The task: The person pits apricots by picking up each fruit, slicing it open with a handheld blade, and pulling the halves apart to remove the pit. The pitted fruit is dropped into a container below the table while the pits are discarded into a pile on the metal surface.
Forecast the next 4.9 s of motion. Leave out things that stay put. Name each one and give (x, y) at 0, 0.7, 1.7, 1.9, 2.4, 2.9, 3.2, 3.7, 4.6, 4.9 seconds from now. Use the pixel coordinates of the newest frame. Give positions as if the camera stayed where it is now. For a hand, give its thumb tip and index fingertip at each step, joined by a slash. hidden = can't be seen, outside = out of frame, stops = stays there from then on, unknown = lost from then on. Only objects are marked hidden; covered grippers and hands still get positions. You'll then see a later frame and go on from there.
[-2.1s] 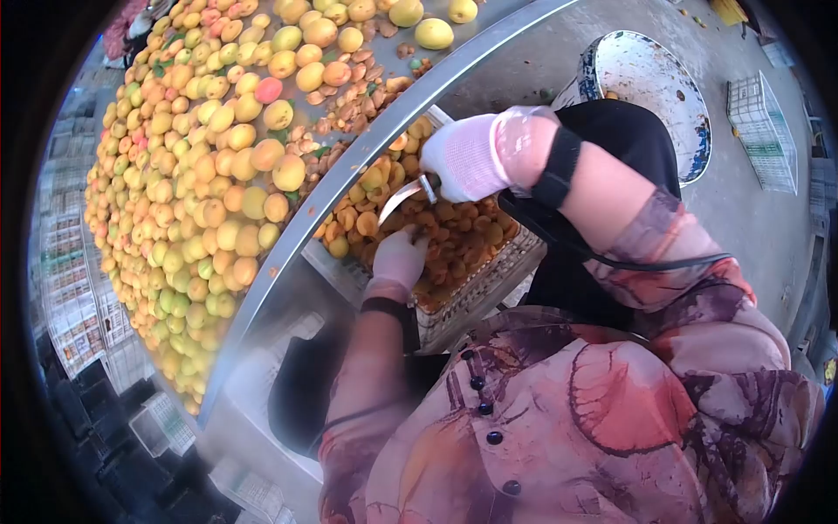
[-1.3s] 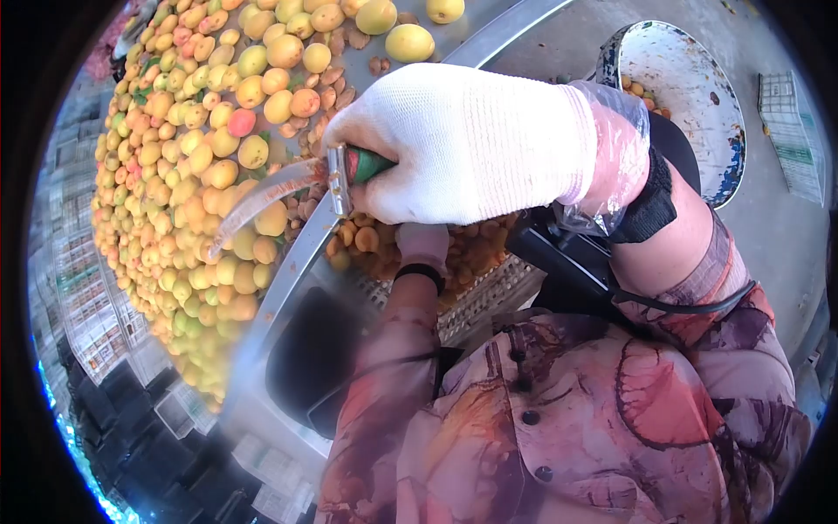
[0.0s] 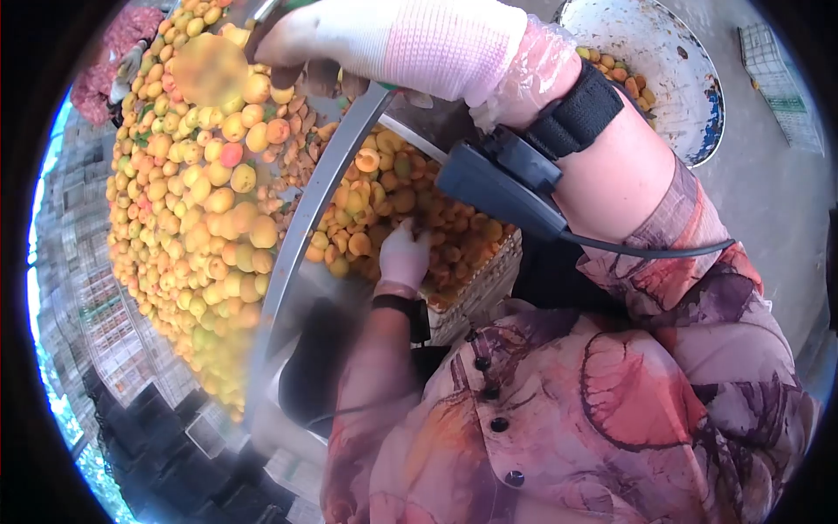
curved knife with green handle: (266, 9) outside outside outside (253, 17) (188, 153) (188, 200) (211, 208) (227, 217) (242, 215)
blemished yellow apricot: hidden hidden hidden hidden hidden (142, 340) (135, 426) (183, 241) (185, 242) (198, 238)
left hand: (425, 229)/(417, 220) (240, 199)/(238, 191) (328, 14)/(323, 12) outside (206, 33)/(227, 15) (131, 370)/(129, 333) (131, 444)/(120, 406) (175, 265)/(170, 217) (171, 266)/(185, 224) (188, 252)/(206, 220)
right hand: (277, 59)/(273, 53) outside outside outside (284, 3)/outside (198, 179)/(204, 153) (197, 222)/(203, 198) (225, 225)/(222, 199) (248, 231)/(231, 206) (267, 235)/(249, 205)

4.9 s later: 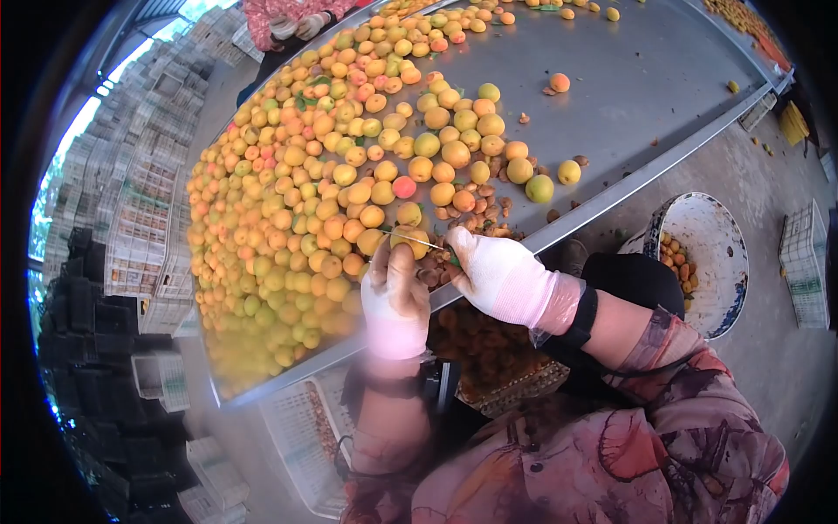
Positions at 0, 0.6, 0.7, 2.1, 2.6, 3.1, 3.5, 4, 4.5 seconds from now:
curved knife with green handle: (444, 250) (445, 249) (443, 252) (449, 227) (435, 282) (705, 210) (608, 95) (479, 132) (439, 216)
blemished yellow apricot: (410, 242) (417, 240) (410, 241) (434, 250) (449, 273) (463, 296) hidden hidden hidden
left hand: (405, 248)/(415, 234) (421, 256)/(414, 231) (406, 253)/(406, 233) (420, 253)/(420, 237) (442, 260)/(444, 244) (463, 293)/(470, 275) (435, 262)/(432, 241) (389, 177)/(378, 161) (397, 246)/(400, 218)
right hand: (455, 276)/(456, 248) (454, 261)/(462, 258) (454, 273)/(459, 249) (447, 272)/(446, 228) (454, 304)/(437, 262) (695, 231)/(704, 209) (601, 121)/(588, 127) (476, 153)/(470, 153) (453, 244)/(456, 227)

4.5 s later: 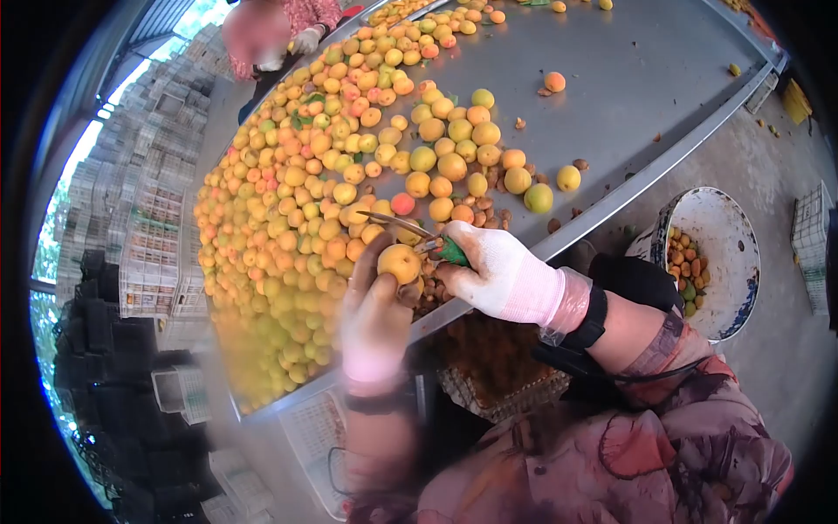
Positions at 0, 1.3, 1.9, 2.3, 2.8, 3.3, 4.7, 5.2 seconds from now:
curved knife with green handle: (431, 242) (434, 258) (442, 267) (439, 265) (430, 264) (439, 286) (465, 226) (456, 220)
yellow-orange apricot: (399, 265) (390, 278) (405, 269) (400, 263) (397, 260) (337, 265) (465, 283) (456, 276)
left hand: (390, 276)/(394, 245) (382, 288)/(394, 250) (401, 279)/(403, 246) (424, 280)/(399, 244) (410, 276)/(393, 248) (321, 277)/(337, 249) (454, 303)/(449, 284) (471, 299)/(452, 278)
right hand: (446, 271)/(449, 252) (453, 306)/(439, 292) (460, 293)/(462, 268) (461, 291)/(466, 270) (449, 296)/(453, 269) (459, 305)/(463, 283) (468, 257)/(450, 260) (451, 247)/(446, 240)

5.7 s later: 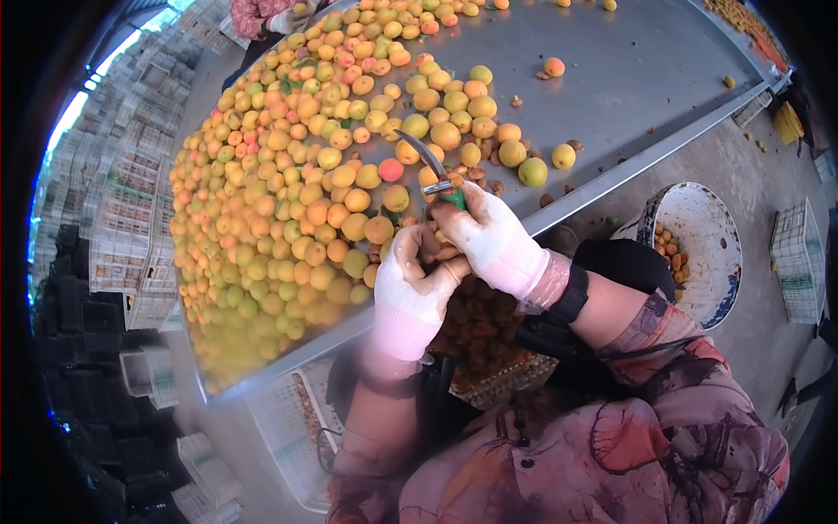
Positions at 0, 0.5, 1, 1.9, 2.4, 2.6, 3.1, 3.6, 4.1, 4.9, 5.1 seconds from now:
curved knife with green handle: (441, 186) (432, 245) (471, 159) (432, 217) (432, 228) (432, 232) (422, 229) (423, 232) (443, 191) (456, 185) (449, 193)
yellow-orange apricot: (444, 238) (468, 299) hidden hidden hidden hidden hidden hidden hidden hidden hidden
red-blushed apricot: (390, 170) (390, 170) (394, 184) (404, 218) (399, 213) (398, 218) (397, 218) (390, 216) (399, 218) (427, 247) (430, 249)
left hand: (472, 263)/(443, 258) (376, 220)/(371, 221) (401, 176)/(388, 158) (413, 234)/(395, 202) (396, 224)/(387, 200) (405, 228)/(376, 200) (403, 232)/(386, 202) (384, 218)/(395, 209) (403, 224)/(396, 204) (448, 248)/(437, 222) (463, 255)/(444, 240)
right hand: (440, 211)/(436, 210) (439, 267)/(443, 265) (465, 181)/(452, 177) (444, 245)/(444, 229) (443, 253)/(448, 235) (443, 258)/(450, 233) (436, 256)/(447, 236) (437, 260)/(448, 235) (442, 222)/(445, 213) (464, 205)/(453, 227) (455, 206)/(444, 227)

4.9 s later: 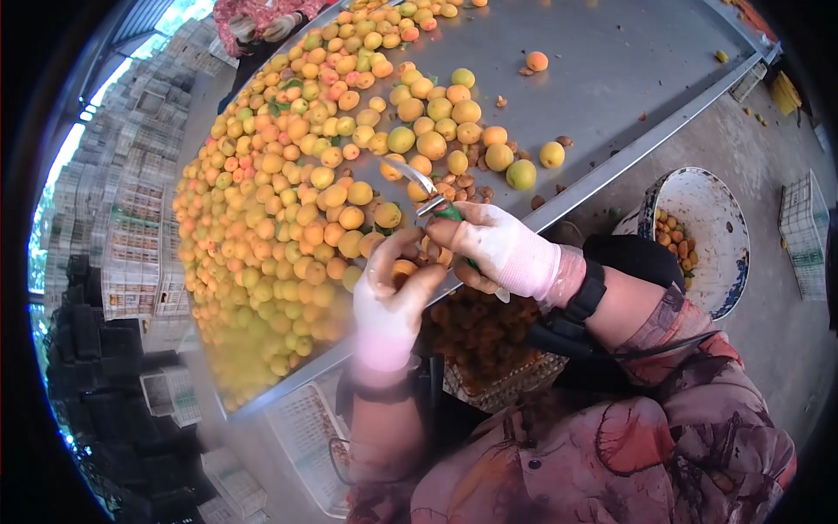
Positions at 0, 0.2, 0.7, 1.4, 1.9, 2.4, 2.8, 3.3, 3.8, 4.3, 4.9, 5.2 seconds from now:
curved knife with green handle: (431, 204) (425, 212) (437, 208) (459, 171) (425, 215) (412, 239) (419, 240) (412, 248) (423, 253) (422, 257) stops
orange apricot: hidden hidden hidden (326, 180) (355, 221) (382, 246) (391, 247) (382, 256) (370, 253) (370, 253) (375, 248) (354, 250)
left hand: (431, 266)/(420, 239) (447, 272)/(428, 257) (393, 245)/(400, 234) (345, 194)/(331, 175) (347, 235)/(347, 200) (356, 250)/(381, 227) (372, 251)/(397, 228) (367, 260)/(389, 236) (336, 257)/(377, 237) (382, 260)/(375, 238) (375, 261)/(374, 234) (340, 254)/(360, 236)
right hand: (438, 225)/(434, 246) (430, 227)/(425, 245) (437, 237)/(434, 228) (460, 198)/(462, 188) (436, 238)/(443, 223) (425, 265)/(435, 244) (425, 263)/(435, 240) (428, 280)/(434, 284) (432, 274)/(432, 252) stops

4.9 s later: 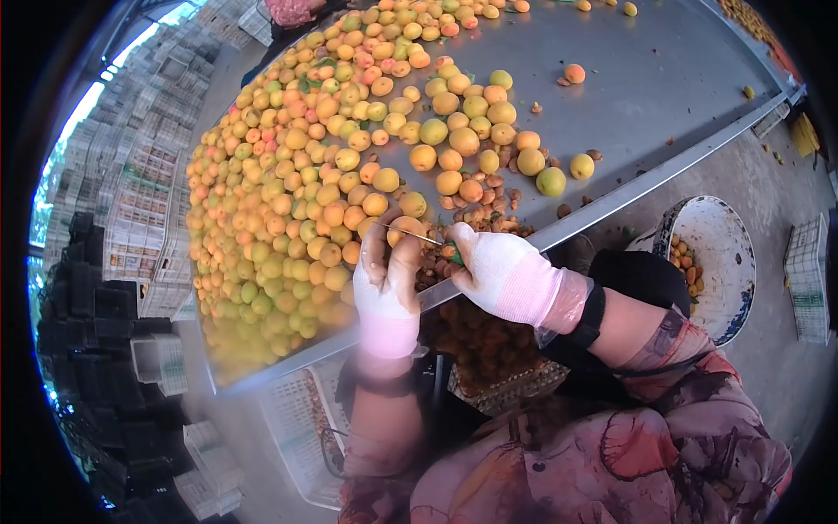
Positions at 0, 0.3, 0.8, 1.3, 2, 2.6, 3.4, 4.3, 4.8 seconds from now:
curved knife with green handle: (443, 245) (444, 249) (451, 204) (469, 193) (456, 212) (462, 222) (450, 228) (443, 246) (437, 243)
orange apricot: (406, 234) (383, 234) (439, 251) (440, 243) (432, 256) (506, 348) hidden hidden hidden
round yellow apricot: hidden hidden hidden hidden hidden hidden (404, 242) (420, 260) (392, 248)
left hand: (404, 248)/(407, 220) (370, 236)/(390, 221) (451, 264)/(439, 230) (436, 258)/(438, 241) (393, 224)/(414, 216) (494, 337)/(494, 314) (380, 241)/(395, 217) (424, 271)/(419, 238) (362, 258)/(397, 226)
right hand: (456, 270)/(456, 238) (462, 273)/(461, 243) (451, 231)/(447, 235) (466, 221)/(457, 227) (452, 239)/(449, 245) (462, 252)/(469, 232) (463, 254)/(469, 239) (450, 271)/(451, 247) (444, 269)/(447, 259)

